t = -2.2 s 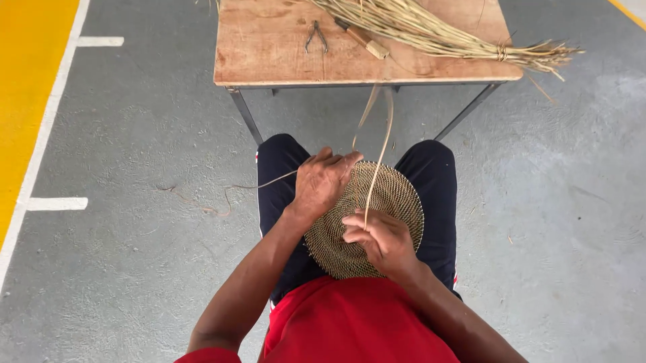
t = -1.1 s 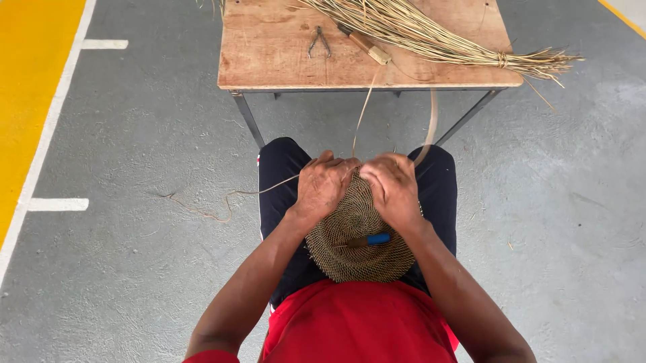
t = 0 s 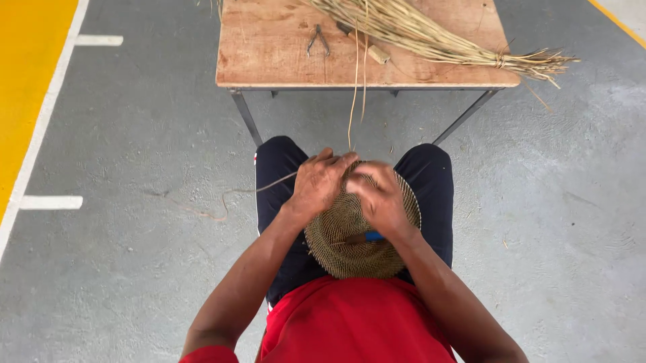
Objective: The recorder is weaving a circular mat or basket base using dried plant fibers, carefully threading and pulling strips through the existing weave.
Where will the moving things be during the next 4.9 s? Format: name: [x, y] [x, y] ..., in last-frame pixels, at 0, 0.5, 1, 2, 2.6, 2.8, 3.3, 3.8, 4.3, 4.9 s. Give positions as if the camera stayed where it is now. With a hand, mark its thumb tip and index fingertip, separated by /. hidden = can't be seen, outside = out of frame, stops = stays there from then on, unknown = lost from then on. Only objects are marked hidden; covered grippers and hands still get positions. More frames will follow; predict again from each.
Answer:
round woven fiber mat: [361, 220] [353, 210] [360, 221] stops
pale fiber weaving strip: [358, 71] [346, 185] [384, 175] [383, 173] [389, 126] [384, 132] [369, 170] [337, 167] [341, 172] [423, 118]
left hand: [342, 171]/[352, 153] [338, 156]/[350, 143] [351, 167]/[364, 144] [349, 168]/[356, 144] [352, 168]/[354, 158] [353, 169]/[354, 162] [350, 165]/[353, 159] [352, 162]/[352, 159] [352, 168]/[354, 163] [347, 164]/[352, 150]
right hand: [353, 188]/[350, 187] [414, 174]/[426, 160] [373, 140]/[373, 136] [366, 152]/[361, 152] [377, 178]/[373, 166] [361, 193]/[358, 186] [353, 213]/[347, 209] [344, 231]/[336, 230] [345, 253]/[337, 246] [377, 192]/[377, 172]

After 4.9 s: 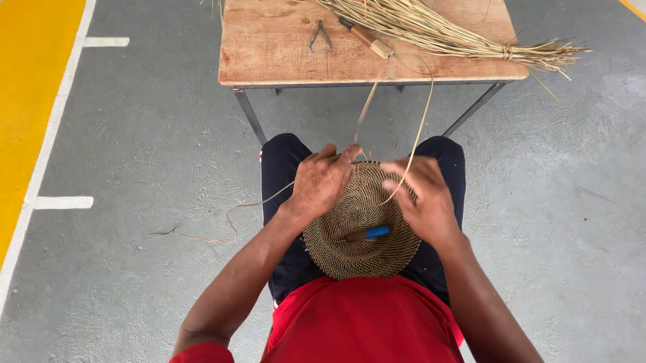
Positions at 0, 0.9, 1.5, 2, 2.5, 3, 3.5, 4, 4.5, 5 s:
pale fiber weaving strip: [424, 116] [487, 168] [432, 98] [387, 122] [325, 133] [381, 125] [377, 112] [362, 121] [358, 117] [430, 177]
left hand: [349, 163]/[354, 149] [351, 169]/[348, 160] [348, 164]/[344, 162] [342, 171]/[339, 168] [349, 167]/[346, 162] [353, 165]/[348, 164] [354, 168]/[355, 161] [353, 167]/[362, 158] stops
right hand: [379, 191]/[378, 171] [371, 173]/[372, 160] [357, 174]/[356, 174] [347, 164]/[339, 156] [364, 154]/[366, 127] [360, 182]/[363, 172] [364, 152]/[364, 151] [355, 183]/[360, 173] [402, 214]/[391, 214] [365, 132]/[359, 116]

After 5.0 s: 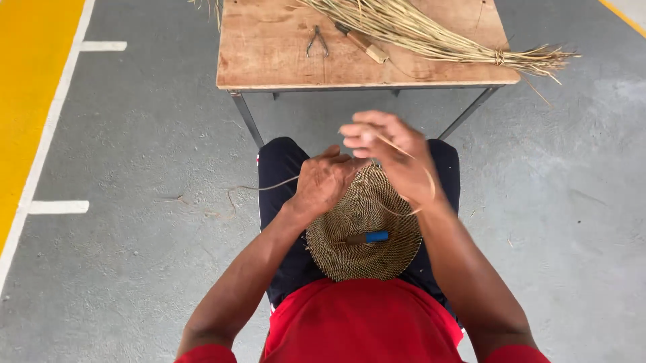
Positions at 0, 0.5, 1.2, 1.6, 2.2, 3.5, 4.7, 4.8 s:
pale fiber weaving strip: [428, 176] [436, 135] [397, 153] [425, 153] [424, 154] [397, 155] [404, 163] [399, 155]
right hand: [364, 133]/[359, 117] [373, 122]/[371, 123] [362, 151]/[360, 147] [364, 144]/[363, 143] [365, 145]/[364, 143] [364, 155]/[364, 150] [370, 225]/[354, 219] [372, 220]/[359, 214]

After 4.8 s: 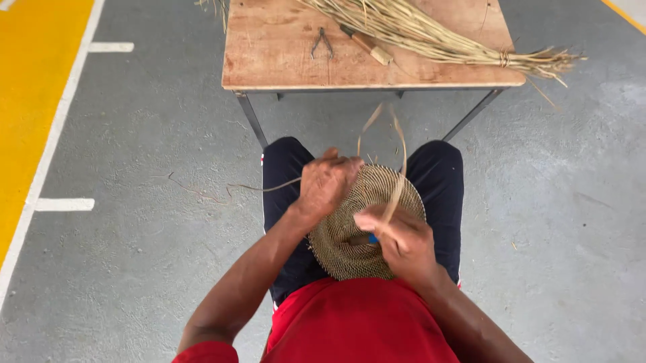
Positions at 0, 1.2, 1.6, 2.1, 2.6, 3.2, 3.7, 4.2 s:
pale fiber weaving strip: [404, 156] [361, 94] [360, 198] [332, 147] [370, 161] [365, 160] stops
right hand: [375, 222]/[362, 215] [358, 178]/[362, 171] [393, 276]/[396, 282] [353, 139]/[348, 129] [366, 152]/[363, 154] stops

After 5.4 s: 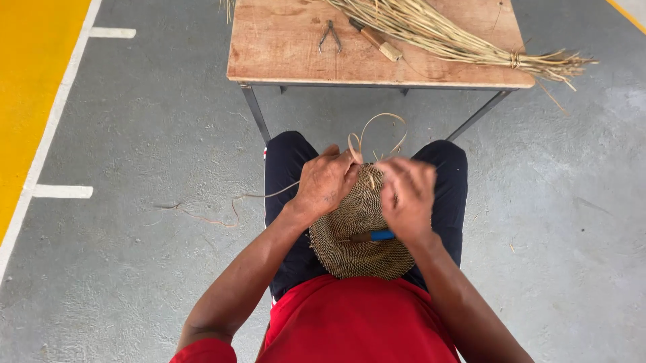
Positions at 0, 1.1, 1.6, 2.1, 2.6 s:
pale fiber weaving strip: [384, 115] [327, 179] [306, 202] [435, 257] [458, 268]
left hand: [354, 169]/[355, 162] [355, 169]/[352, 165] [356, 166]/[357, 151] [361, 164]/[369, 146] [367, 173]/[368, 166]
right hand: [385, 176]/[379, 163] [352, 227]/[349, 222] [355, 268]/[353, 258] [371, 165]/[371, 152] [387, 176]/[389, 168]

